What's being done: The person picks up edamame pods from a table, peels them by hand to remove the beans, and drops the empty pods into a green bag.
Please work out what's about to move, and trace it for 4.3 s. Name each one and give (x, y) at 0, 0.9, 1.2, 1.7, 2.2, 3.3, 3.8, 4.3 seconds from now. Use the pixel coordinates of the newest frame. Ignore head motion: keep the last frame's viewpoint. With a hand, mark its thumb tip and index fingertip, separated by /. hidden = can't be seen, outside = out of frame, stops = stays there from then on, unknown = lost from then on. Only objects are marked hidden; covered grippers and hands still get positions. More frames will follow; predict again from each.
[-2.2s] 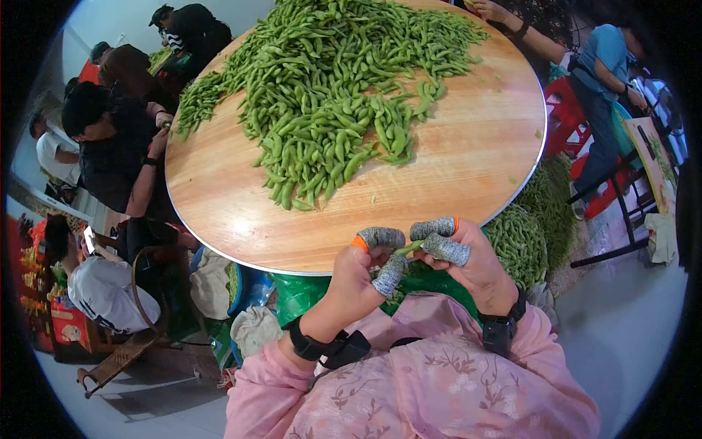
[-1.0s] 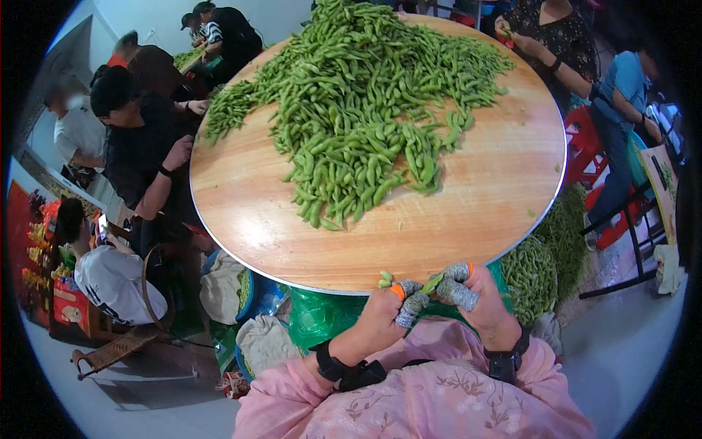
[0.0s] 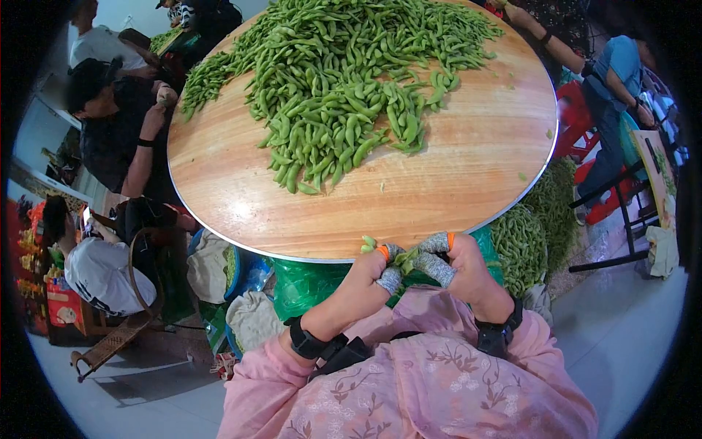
green edamame pod: (364, 150) (391, 176) (423, 233) (410, 237) (426, 247) (423, 254) (424, 247) (414, 239)
left hand: (403, 271)/(409, 268) (395, 192)/(389, 192) (415, 249)/(417, 251) (403, 255)/(406, 255) (413, 265)/(414, 251) (394, 278)/(400, 255) (418, 262)/(415, 258) (408, 252)/(406, 246)
right hand: (419, 260)/(413, 258) (510, 232)/(507, 221) (438, 243)/(426, 242) (458, 237)/(451, 229) (442, 257)/(433, 250) (434, 256)/(425, 258) (436, 248)/(423, 247) (421, 243)/(414, 246)

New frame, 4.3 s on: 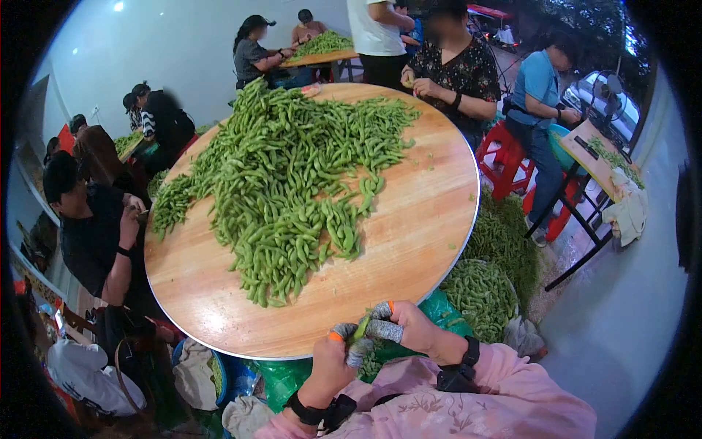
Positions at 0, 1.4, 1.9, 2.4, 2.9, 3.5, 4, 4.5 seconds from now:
green edamame pod: hidden hidden hidden hidden hidden (322, 300) (354, 326) (358, 329)
left hand: (361, 337)/(359, 333) (353, 345)/(355, 346) (358, 345)/(350, 336) (330, 313)/(324, 304) (294, 281)/(294, 283) (323, 304)/(320, 303) (346, 333)/(348, 331) (349, 333)/(352, 332)
right hand: (368, 329)/(364, 332) (364, 337)/(365, 339) (363, 339)/(364, 341) (453, 296)/(450, 286) (469, 285)/(465, 275) (371, 324)/(363, 316) (365, 335)/(357, 335) (367, 335)/(362, 338)

